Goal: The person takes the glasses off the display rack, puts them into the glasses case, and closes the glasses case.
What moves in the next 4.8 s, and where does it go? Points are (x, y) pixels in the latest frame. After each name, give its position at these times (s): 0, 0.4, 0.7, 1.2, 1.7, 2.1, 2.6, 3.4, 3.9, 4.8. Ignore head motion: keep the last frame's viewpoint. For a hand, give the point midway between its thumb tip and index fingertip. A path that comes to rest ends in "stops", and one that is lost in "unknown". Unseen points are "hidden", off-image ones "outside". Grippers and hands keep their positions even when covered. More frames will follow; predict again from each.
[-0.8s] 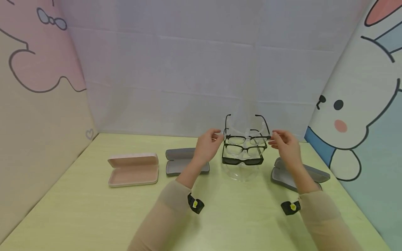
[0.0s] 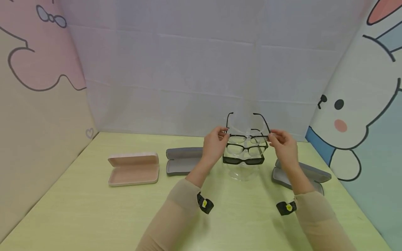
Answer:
black half-rim glasses: (248, 138) (250, 136) (249, 137) (248, 139) (247, 142) (248, 145) (249, 146) (254, 148) (258, 152) (269, 159)
left hand: (228, 132) (227, 129) (226, 129) (226, 131) (224, 133) (226, 137) (227, 139) (232, 144) (236, 147) (247, 152)
right hand: (269, 132) (271, 131) (271, 132) (270, 135) (270, 138) (270, 142) (272, 144) (277, 148) (279, 151) (289, 158)

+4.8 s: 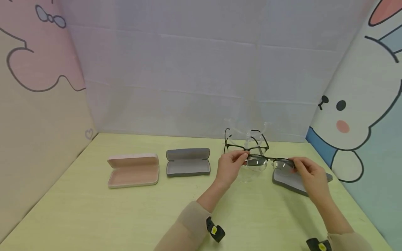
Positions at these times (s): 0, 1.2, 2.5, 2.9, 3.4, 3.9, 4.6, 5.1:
black half-rim glasses: (269, 161) (293, 178) (301, 179) stops
left hand: (248, 154) (269, 170) (283, 174) (282, 172) (282, 173) (281, 164) (284, 163) (285, 164)
right hand: (290, 160) (312, 176) (324, 182) (322, 183) (320, 185) (329, 181) (326, 175) (325, 177)

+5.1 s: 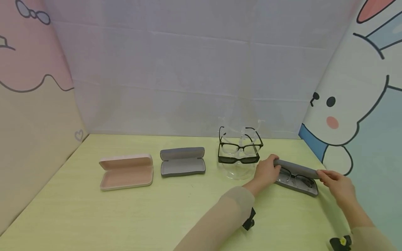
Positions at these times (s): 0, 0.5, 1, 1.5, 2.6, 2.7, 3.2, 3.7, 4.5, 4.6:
left hand: (279, 161) (278, 165) (278, 170) (275, 176) (269, 176) (266, 175) (246, 169) (227, 158) (221, 142) (222, 142)
right hand: (318, 172) (315, 176) (315, 181) (313, 186) (294, 165) (291, 164) (275, 156) (268, 148) (261, 144) (260, 144)

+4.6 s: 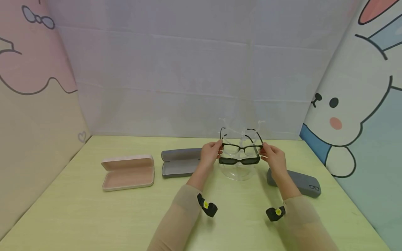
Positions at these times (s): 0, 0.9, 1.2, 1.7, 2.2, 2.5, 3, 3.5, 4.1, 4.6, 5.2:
black full-rim glasses: (242, 149) (243, 150) (243, 152) (240, 156) (236, 159) (234, 160) (231, 164) (227, 168) (230, 170) (228, 165) (221, 150)
left hand: (222, 144) (223, 144) (222, 145) (219, 148) (214, 148) (211, 149) (208, 152) (205, 155) (205, 156) (202, 153) (195, 142)
right hand: (261, 146) (262, 147) (262, 149) (260, 151) (257, 156) (254, 158) (252, 163) (249, 164) (252, 167) (253, 161) (246, 143)

